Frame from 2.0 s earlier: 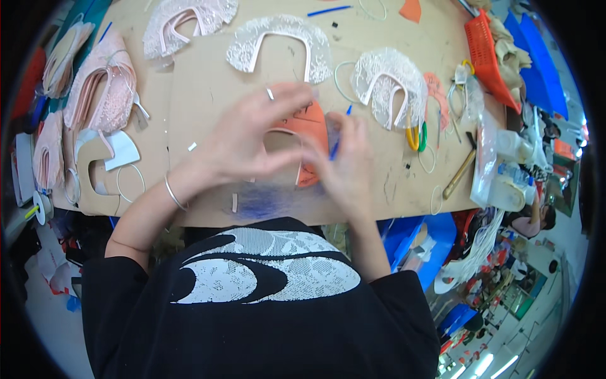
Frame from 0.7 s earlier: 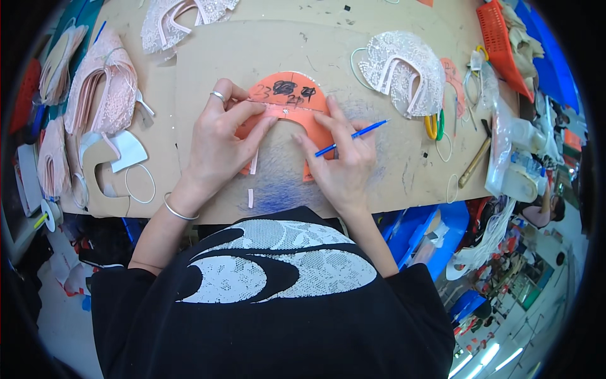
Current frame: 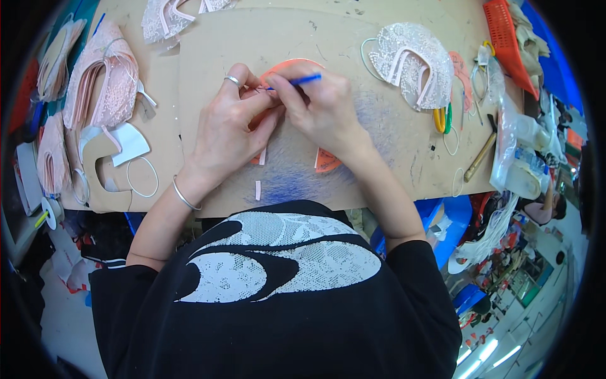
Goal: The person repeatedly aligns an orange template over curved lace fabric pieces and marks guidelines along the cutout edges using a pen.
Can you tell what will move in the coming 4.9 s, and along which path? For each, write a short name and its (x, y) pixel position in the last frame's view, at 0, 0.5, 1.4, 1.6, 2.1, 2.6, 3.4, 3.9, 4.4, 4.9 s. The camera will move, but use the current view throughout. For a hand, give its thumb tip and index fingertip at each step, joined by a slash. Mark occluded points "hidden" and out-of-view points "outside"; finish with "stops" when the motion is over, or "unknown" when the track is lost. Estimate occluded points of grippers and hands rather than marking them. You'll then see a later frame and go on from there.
orange U-shaped template: (289, 68) (286, 77) (293, 85) (297, 80) (299, 78) (293, 73) (436, 37) (447, 31) (270, 63) (277, 66)
blue marking pen: (295, 81) (316, 88) (365, 143) (364, 142) (357, 157) (393, 129) (469, 90) (477, 134) (334, 71) (323, 89)
curved lace piece: hidden hidden hidden hidden hidden hidden (411, 56) (411, 42) stops
curved lace piece: (157, 17) hidden hidden hidden hidden hidden outside (292, 65) hidden hidden
left hand: (272, 110)/(277, 102) (270, 136)/(271, 103) (275, 155)/(281, 103) (308, 155)/(326, 110) (312, 158)/(333, 118) (315, 159)/(331, 116) outside (285, 95)/(305, 32) (256, 81)/(247, 57) (253, 93)/(250, 83)
right hand: (276, 78)/(268, 76) (299, 83)/(289, 83) (351, 144)/(349, 141) (344, 134)/(338, 132) (351, 151)/(343, 151) (350, 120)/(346, 111) (441, 63)/(452, 54) (448, 73)/(469, 64) (311, 74)/(314, 52) (309, 95)/(308, 78)

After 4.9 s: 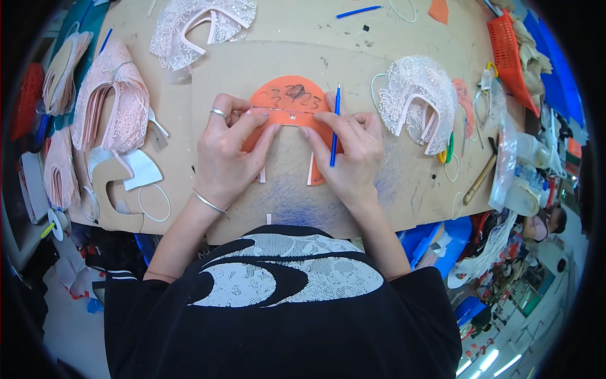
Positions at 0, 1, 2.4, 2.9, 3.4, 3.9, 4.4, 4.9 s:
orange U-shaped template: (293, 101) (281, 95) (292, 100) (301, 97) (299, 93) (279, 112) (283, 98) (440, 71)
blue marking pen: (335, 126) (310, 102) (372, 154) (373, 168) (358, 166) (335, 116) (333, 106) (470, 124)
curved lace piece: (194, 9) hidden hidden hidden hidden (191, 0) outside (316, 135)
left hand: (268, 127)/(266, 118) (267, 149)/(264, 123) (257, 171)/(258, 129) (309, 177)/(329, 143) (303, 173)/(327, 143) outside (170, 19)/(170, 8) (291, 161)/(306, 134)
right hand: (322, 130)/(321, 115) (290, 101)/(279, 103) (338, 151)/(331, 152) (348, 164)/(340, 166) (353, 157)/(343, 156) (306, 120)/(322, 107) (302, 118)/(322, 95) (453, 99)/(461, 93)

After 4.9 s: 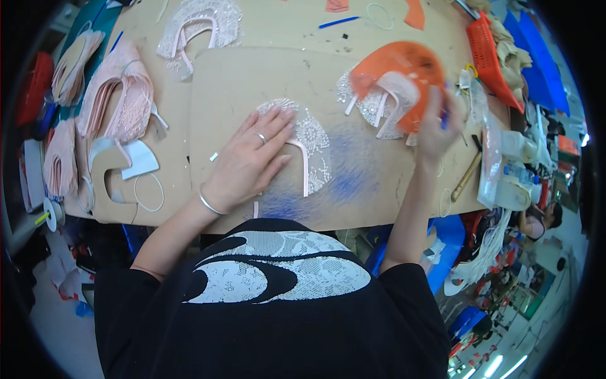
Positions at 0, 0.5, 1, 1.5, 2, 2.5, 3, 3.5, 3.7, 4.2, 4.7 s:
orange U-shaped template: (412, 66) (280, 120) (283, 120) (282, 120) (269, 114) (280, 118) (283, 118) (285, 116) (282, 112) (271, 131) (437, 53)
blue marking pen: (445, 112) (327, 128) (363, 110) (345, 127) (295, 121) (275, 164) (283, 180) (355, 165) (345, 177) (322, 132) (456, 121)
curved lace piece: (401, 87) (387, 74) (387, 74) (387, 74) (387, 74) (387, 74) (387, 74) (387, 74) (387, 74) (387, 74) hidden
curved lace piece: (298, 123) hidden hidden hidden hidden hidden hidden hidden hidden hidden (398, 78)
curved lace piece: (201, 13) (201, 13) (201, 13) (201, 13) (201, 13) (201, 13) (201, 13) (201, 13) (201, 13) (201, 13) (189, 4)
left hand: (277, 152)/(290, 126) (258, 145)/(254, 126) (261, 144)/(259, 137) (263, 143)/(262, 138) (260, 183)/(255, 144) (259, 185)/(257, 141) (261, 186)/(257, 142) (305, 186)/(316, 145) (308, 188)/(318, 147) (222, 17)/outside (170, 18)/(169, 15)
right hand: (426, 90)/(434, 84) (311, 136)/(312, 117) (337, 112)/(331, 99) (329, 124)/(322, 121) (275, 133)/(268, 134) (253, 165)/(251, 166) (275, 179)/(270, 181) (340, 165)/(335, 165) (337, 171)/(329, 166) (299, 143)/(309, 127) (458, 87)/(456, 83)

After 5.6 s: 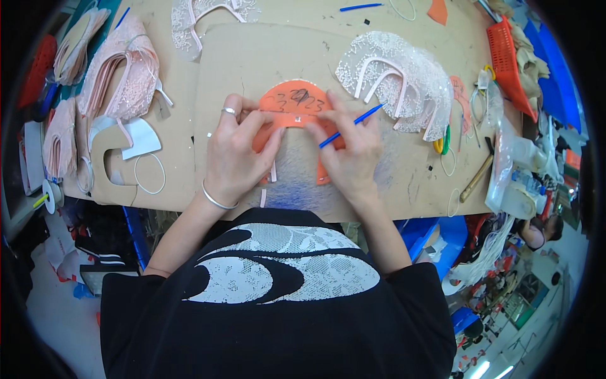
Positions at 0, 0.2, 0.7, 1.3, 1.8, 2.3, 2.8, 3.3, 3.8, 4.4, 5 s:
orange U-shaped template: (296, 103) (297, 102) (289, 86) (281, 96) (296, 100) (300, 100) (298, 99) (298, 96) (317, 79) (413, 47) (291, 101)
blue marking pen: (351, 126) (349, 124) (297, 102) (312, 103) (295, 154) (296, 166) (369, 154) (372, 129) (392, 138) (456, 124) (341, 140)
curved lace piece: hidden hidden hidden hidden hidden hidden hidden hidden (304, 117) (365, 49) (365, 49)
curved lace piece: (189, 14) (189, 14) (189, 14) (189, 14) (189, 14) (189, 14) (189, 14) (189, 14) outside (304, 103) hidden
left hand: (275, 132)/(273, 113) (275, 133)/(273, 121) (277, 130)/(277, 124) (272, 170)/(265, 133) (273, 173)/(270, 128) (272, 172)/(271, 127) (320, 177)/(337, 133) (318, 159)/(330, 124) outside (275, 137)/(287, 99) (265, 129)/(263, 121)
right hand: (324, 121)/(329, 100) (323, 129)/(328, 103) (281, 99)/(276, 103) (293, 107)/(288, 111) (278, 148)/(274, 150) (280, 165)/(278, 167) (349, 150)/(347, 152) (348, 124)/(357, 112) (340, 115)/(367, 96) (448, 90)/(448, 78) (321, 139)/(325, 115)

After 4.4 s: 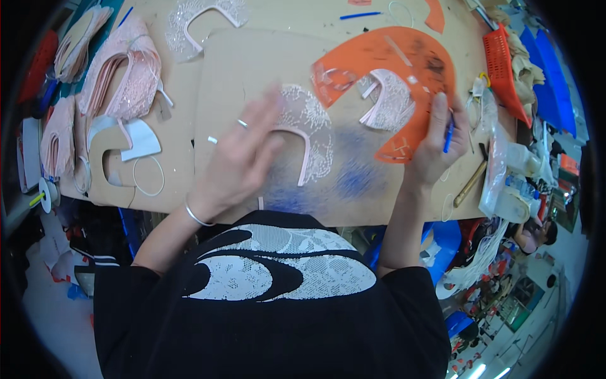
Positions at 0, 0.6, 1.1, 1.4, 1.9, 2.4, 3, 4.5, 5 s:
orange U-shaped template: (409, 59) (289, 110) (287, 95) (285, 108) (277, 99) (290, 108) (288, 107) (291, 121) (396, 49)
blue marking pen: (449, 133) (337, 148) (292, 113) (326, 112) (308, 115) (270, 151) (283, 156) (338, 150) (429, 93)
curved lace piece: (303, 112) hidden hidden hidden hidden hidden hidden hidden (368, 62)
left hand: (274, 144)/(287, 107) (263, 136)/(262, 129) (267, 135)/(266, 133) (266, 134)/(265, 130) (267, 142)/(264, 128) (262, 176)/(261, 135) (258, 173)/(260, 131) (289, 98)/(289, 63) (190, 21)/(194, 14)
right hand: (442, 101)/(442, 88) (318, 147)/(322, 124) (272, 107)/(269, 109) (291, 113)/(288, 114) (295, 109)/(286, 107) (256, 151)/(254, 150) (262, 155)/(264, 160) (326, 137)/(339, 131) (416, 78)/(426, 76)

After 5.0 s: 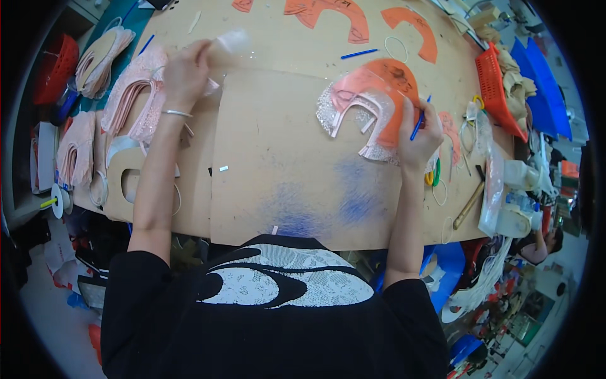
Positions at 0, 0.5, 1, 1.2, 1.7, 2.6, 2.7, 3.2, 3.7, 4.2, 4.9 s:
orange U-shaped template: (388, 81) (320, 122) (300, 136) (298, 136) (299, 136) (297, 131) (297, 132) (298, 133) (299, 135) (300, 132) (304, 136)
blue marking pen: (419, 119) (385, 159) (334, 168) (345, 166) (352, 143) (296, 161) (289, 169) (291, 179) (354, 186) (351, 196) (441, 192)
curved lace piece: (365, 95) (363, 82) stops
curved lace piece: (227, 44) (326, 161) hidden hidden hidden hidden hidden hidden hidden hidden hidden
left hand: (207, 56)/(210, 49) (262, 149)/(262, 114) (279, 158)/(278, 145) (276, 156)/(276, 145) (276, 157)/(279, 149) (274, 195)/(274, 155) (273, 194)/(274, 155) (267, 194)/(275, 156) (272, 194)/(273, 153) (310, 199)/(323, 169) (305, 199)/(319, 168)
right hand: (407, 107)/(417, 103) (364, 142)/(372, 122) (317, 166)/(323, 158) (330, 158)/(334, 143) (333, 143)/(330, 144) (272, 172)/(270, 170) (275, 169)/(273, 171) (272, 182)/(274, 183) (336, 184)/(332, 185) (338, 191)/(334, 191) (443, 193)/(448, 184)

